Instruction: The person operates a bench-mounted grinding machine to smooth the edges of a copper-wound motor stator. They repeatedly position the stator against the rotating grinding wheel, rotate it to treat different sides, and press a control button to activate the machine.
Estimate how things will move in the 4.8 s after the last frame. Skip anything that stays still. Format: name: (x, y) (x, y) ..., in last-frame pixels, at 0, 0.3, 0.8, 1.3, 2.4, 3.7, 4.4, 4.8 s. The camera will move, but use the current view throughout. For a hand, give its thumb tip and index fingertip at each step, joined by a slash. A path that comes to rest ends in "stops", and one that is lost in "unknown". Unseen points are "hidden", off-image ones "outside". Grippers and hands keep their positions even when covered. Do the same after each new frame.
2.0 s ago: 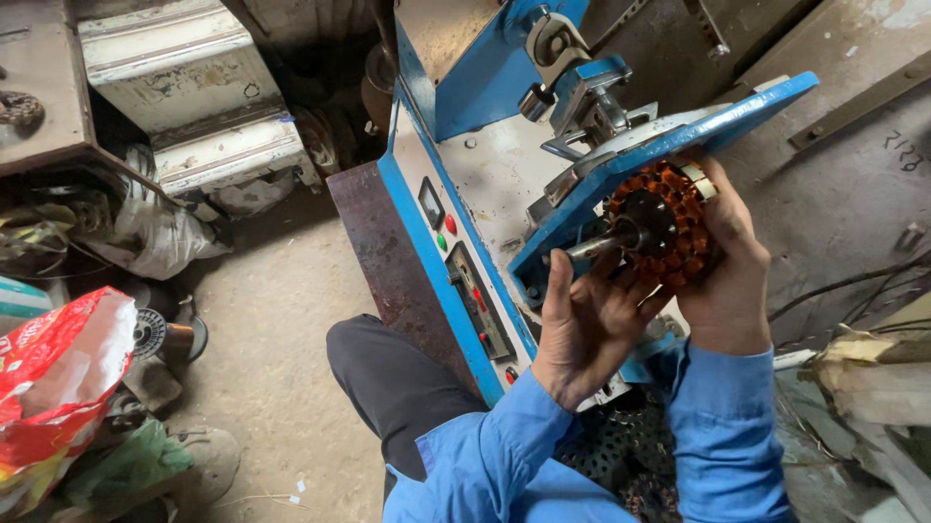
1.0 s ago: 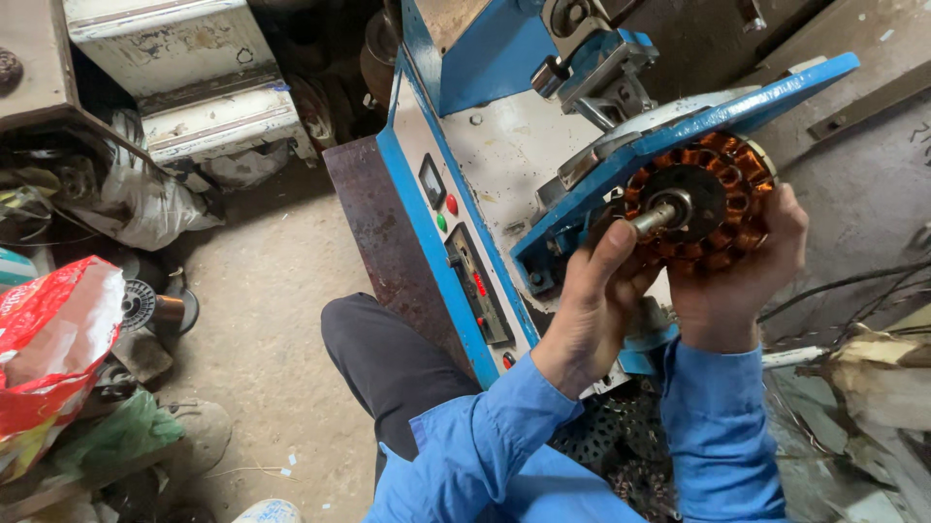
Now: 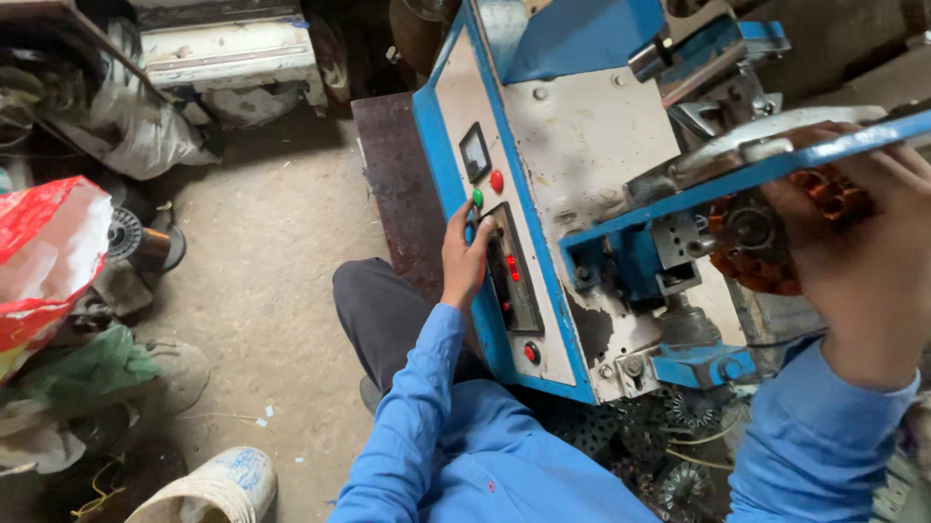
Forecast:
copper-wound motor stator: (774, 225) (749, 227) (739, 195) (744, 211) (780, 228) (750, 219) (783, 232) (783, 231)
left hand: (483, 218)/(467, 201) (461, 201)/(469, 199) (414, 233)/(424, 237) (415, 237)/(422, 236) (413, 248)/(421, 244) (409, 239)/(420, 237) (411, 248)/(420, 243) (411, 247)/(420, 243)
right hand: (777, 183)/(797, 147) (754, 173)/(768, 147) (737, 162)/(744, 147) (739, 178)/(750, 152) (778, 192)/(805, 139) (758, 184)/(766, 153) (780, 195)/(802, 147) (777, 196)/(800, 145)

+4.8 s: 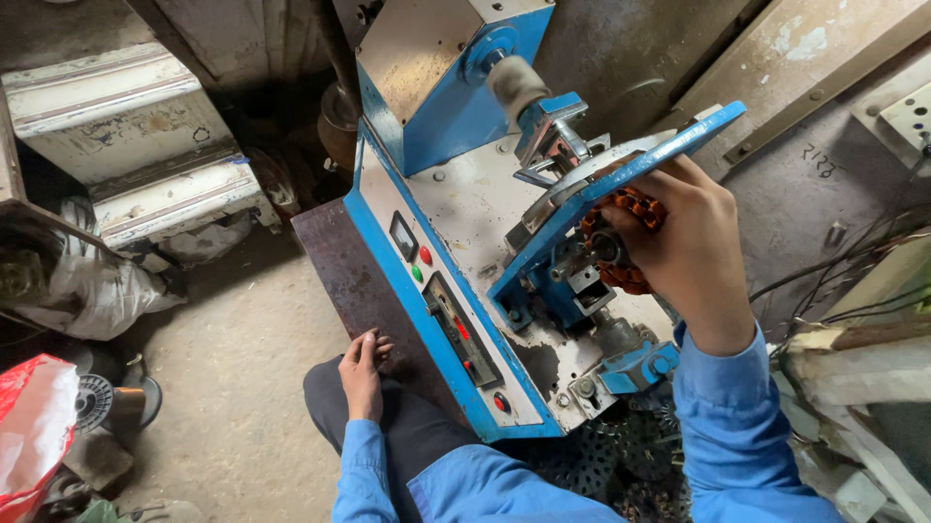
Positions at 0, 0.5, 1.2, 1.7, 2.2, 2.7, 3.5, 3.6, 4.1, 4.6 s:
left hand: (368, 333)/(377, 327) (369, 335)/(376, 329) (367, 334)/(376, 328) (367, 335)/(376, 329) (367, 335)/(376, 328) (368, 335)/(375, 328) (366, 335)/(374, 329) (366, 335)/(375, 329) (438, 328)/(453, 357) (576, 215)/(610, 205)

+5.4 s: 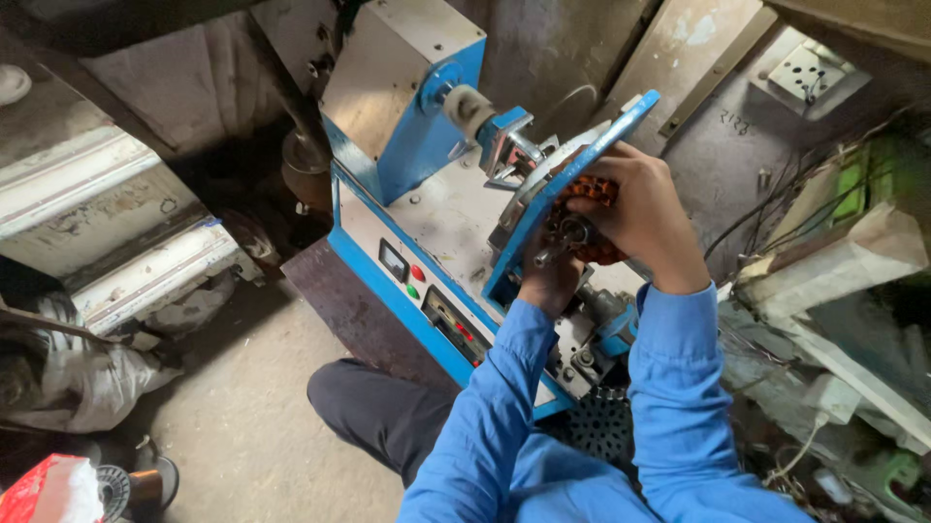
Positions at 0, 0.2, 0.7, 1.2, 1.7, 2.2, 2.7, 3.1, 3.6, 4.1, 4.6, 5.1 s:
left hand: (542, 212)/(566, 197) (545, 208)/(565, 195) (552, 219)/(568, 207) (545, 211)/(566, 201) (553, 222)/(565, 212) (551, 221)/(570, 209) (519, 277)/(524, 281) (496, 127)/(512, 135) (434, 277)/(484, 286) (578, 227)/(560, 200) (603, 247)/(571, 198) (583, 263)/(546, 230)
right hand: (573, 209)/(566, 167) (574, 204)/(562, 168) (575, 201)/(559, 164) (571, 199)/(558, 159) (570, 199)/(556, 165) (571, 198)/(555, 165) (572, 201)/(558, 165) (569, 199)/(556, 163) (570, 195)/(556, 164) (574, 197)/(567, 160) (594, 209)/(587, 172) (588, 192)/(592, 165)

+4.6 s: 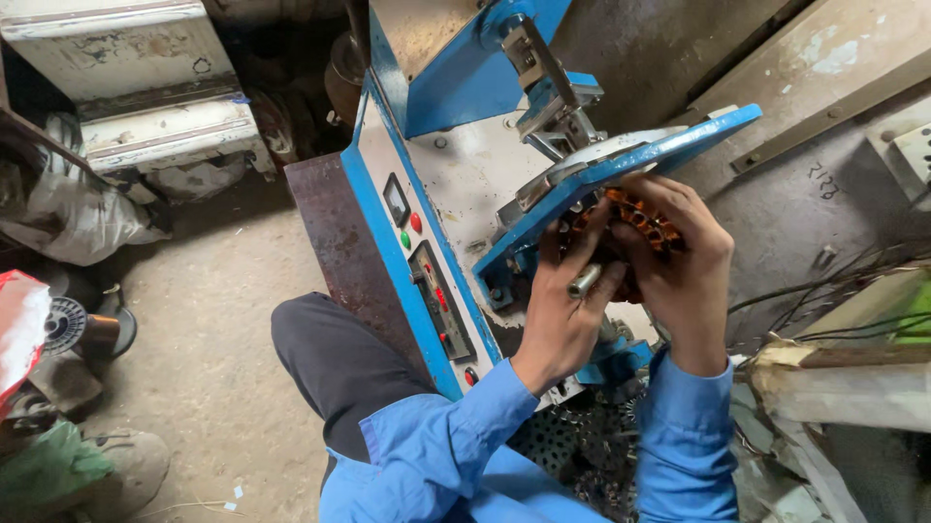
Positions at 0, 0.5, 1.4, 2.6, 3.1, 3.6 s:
copper-wound motor stator: (618, 240) (631, 230) (627, 232) (617, 231) (608, 228) (604, 223)
left hand: (619, 270)/(605, 203) (589, 281)/(565, 228) (577, 264)/(576, 234) (421, 242)/(413, 224) (388, 270)/(388, 263) (368, 286)/(377, 285)
right hand: (626, 225)/(635, 179) (627, 203)/(645, 174) (622, 200)/(645, 170) (621, 201)/(620, 161) (611, 195)/(610, 159) (607, 196)/(602, 151)

